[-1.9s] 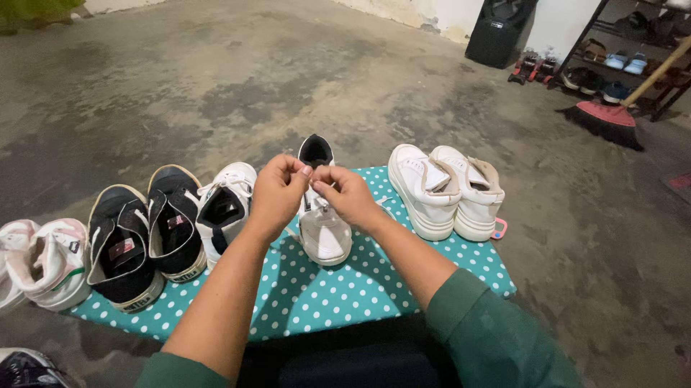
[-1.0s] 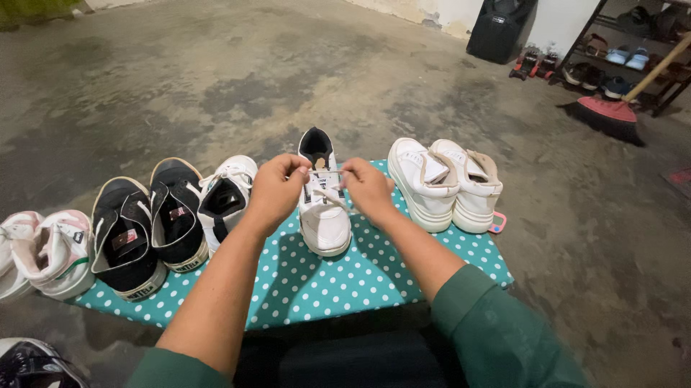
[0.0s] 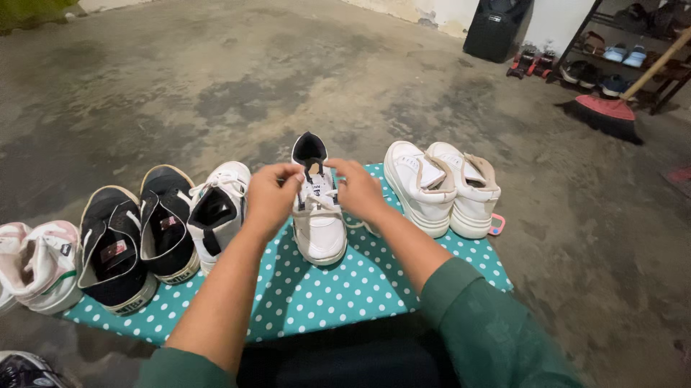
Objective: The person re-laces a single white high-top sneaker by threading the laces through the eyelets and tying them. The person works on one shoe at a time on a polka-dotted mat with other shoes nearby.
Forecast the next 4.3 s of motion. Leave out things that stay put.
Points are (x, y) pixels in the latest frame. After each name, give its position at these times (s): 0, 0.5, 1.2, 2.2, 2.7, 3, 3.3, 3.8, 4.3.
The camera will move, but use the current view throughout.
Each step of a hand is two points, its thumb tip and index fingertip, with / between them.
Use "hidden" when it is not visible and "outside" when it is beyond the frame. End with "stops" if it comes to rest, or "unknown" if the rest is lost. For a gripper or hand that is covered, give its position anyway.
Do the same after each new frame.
white shoelace: (318, 197) (327, 194) (325, 196) (324, 198) (334, 195) (329, 203) (325, 201) (334, 194) (322, 201)
left hand: (300, 177)/(302, 172) (316, 188)/(317, 186) (316, 190)/(320, 184) (338, 226)/(288, 179) (335, 224)/(292, 183) (334, 223)/(291, 182) (335, 226)/(286, 187) stops
right hand: (342, 184)/(327, 164) (337, 182)/(326, 173) (326, 188)/(327, 180) (335, 186)/(336, 184) (385, 154)/(385, 155) (341, 181)/(338, 168) (335, 188)/(334, 187) (391, 178)/(386, 175) (330, 191)/(331, 190)

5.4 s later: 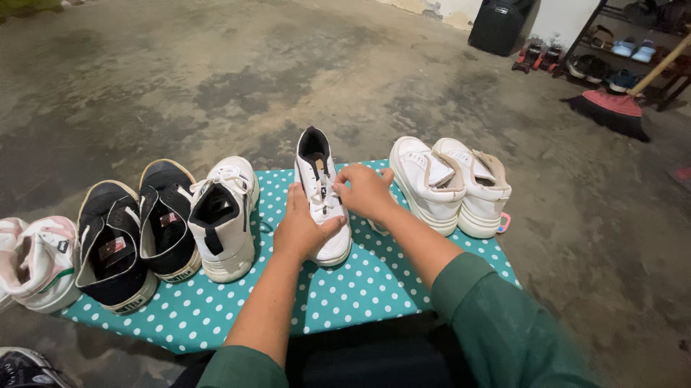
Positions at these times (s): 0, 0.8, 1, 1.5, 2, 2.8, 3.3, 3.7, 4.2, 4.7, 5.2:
left hand: (342, 221)/(293, 183) (330, 197)/(304, 181) (322, 193)/(311, 186) (313, 189)/(316, 177) (319, 191)/(321, 186) (322, 190)/(320, 184) (322, 188)/(322, 183) (319, 190)/(319, 180) (317, 193)/(314, 190) stops
right hand: (336, 189)/(338, 188) (357, 192)/(358, 194) (344, 184)/(345, 179) (341, 188)/(342, 185) (335, 183)/(339, 184) (339, 186)/(344, 188) (348, 187)/(352, 186) (349, 181)/(349, 177) (334, 175)/(338, 194) (340, 184)/(341, 187) (342, 178)/(341, 177)

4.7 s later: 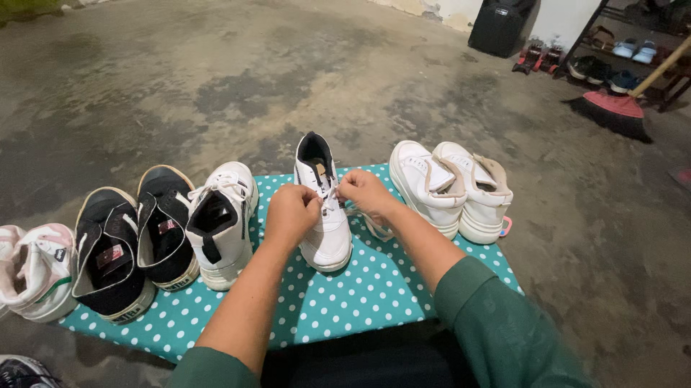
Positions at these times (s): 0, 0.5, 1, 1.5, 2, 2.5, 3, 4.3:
white shoelace: (328, 196) (329, 194) (326, 193) (327, 192) (319, 196) (324, 192) (329, 197) (348, 208)
left hand: (319, 201)/(314, 201) (316, 200)/(313, 200) (313, 201)/(310, 196) (331, 202)/(327, 195) (305, 193)/(307, 190) (314, 183)/(312, 184) (318, 199)/(317, 171) (344, 203)/(339, 210)
right hand: (339, 188)/(340, 191) (341, 182)/(340, 181) (337, 200)/(342, 199) (329, 188)/(335, 201) (331, 204)/(332, 206) (335, 165)/(330, 177) (341, 161)/(348, 184) (370, 136)/(379, 134)

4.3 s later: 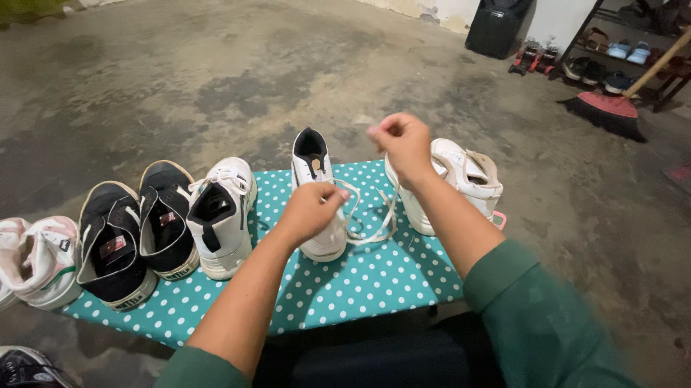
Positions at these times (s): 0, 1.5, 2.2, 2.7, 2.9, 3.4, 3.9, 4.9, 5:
white shoelace: (348, 202) (315, 192) (316, 192) (316, 193) (316, 192) (309, 184) (317, 190) (312, 187) (309, 185)
left hand: (344, 197)/(339, 203) (298, 183)/(304, 175) (300, 185)/(303, 175) (306, 190)/(300, 187) (309, 186)/(304, 188) (272, 181)/(266, 174) (307, 189)/(301, 178) (278, 185)/(277, 183) (266, 187)/(263, 182)
right hand: (370, 130)/(379, 128) (320, 182)/(321, 180) (320, 186)/(321, 186) (318, 186)/(319, 183) (317, 186)/(315, 182) (321, 198)/(323, 179) (319, 209)/(322, 177) stops

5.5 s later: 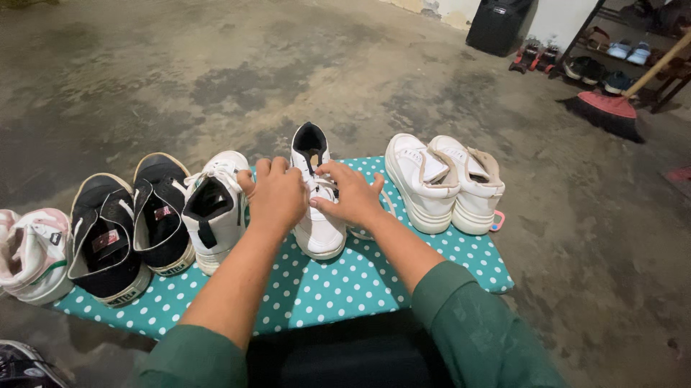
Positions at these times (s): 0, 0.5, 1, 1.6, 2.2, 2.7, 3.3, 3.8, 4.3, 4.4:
left hand: (299, 186)/(295, 182) (265, 194)/(263, 196) (286, 186)/(284, 183) (300, 188)/(298, 186) (275, 197)/(273, 195) (299, 176)/(295, 180) (299, 176)/(293, 177) (291, 178)/(286, 183) (283, 173)/(281, 181) (282, 173)/(280, 180)
right hand: (312, 207)/(319, 173) (312, 206)/(320, 173) (311, 206)/(319, 173) (312, 206)/(318, 172) (310, 204)/(329, 166) (311, 205)/(327, 169) (329, 187)/(329, 176) (332, 178)/(332, 178) stops

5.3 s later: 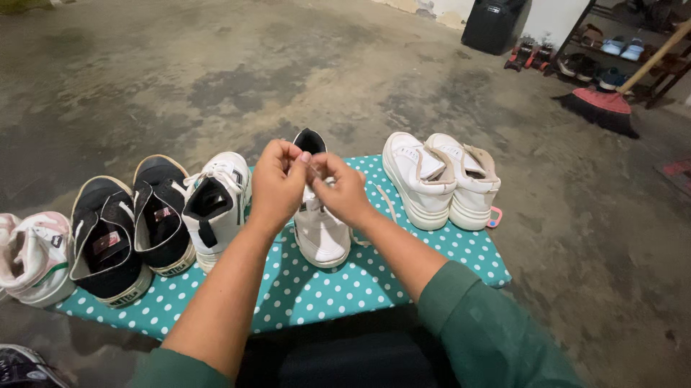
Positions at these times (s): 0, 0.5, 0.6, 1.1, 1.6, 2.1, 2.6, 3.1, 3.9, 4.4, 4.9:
white shoelace: (312, 191) (316, 189) (318, 185) (323, 183) (320, 190) (319, 190) (324, 193) (327, 194) (327, 190) (329, 193) (334, 187)
left hand: (307, 155)/(301, 156) (292, 165)/(290, 164) (300, 171)/(296, 168) (295, 180)/(292, 176) (289, 164)/(283, 165) (314, 168)/(312, 158) (320, 173)/(317, 172) (324, 181)/(322, 177) (332, 208)/(302, 146) (336, 228)/(294, 160) (338, 228)/(294, 167)
right hand: (308, 177)/(310, 166) (343, 183)/(347, 162) (338, 185)/(331, 150) (358, 159)/(357, 159) (346, 206)/(349, 206) (318, 183)/(331, 180) (331, 182)/(329, 185) (331, 183)/(330, 187) (337, 171)/(338, 173) (352, 161)/(355, 162) (372, 152)/(377, 144)

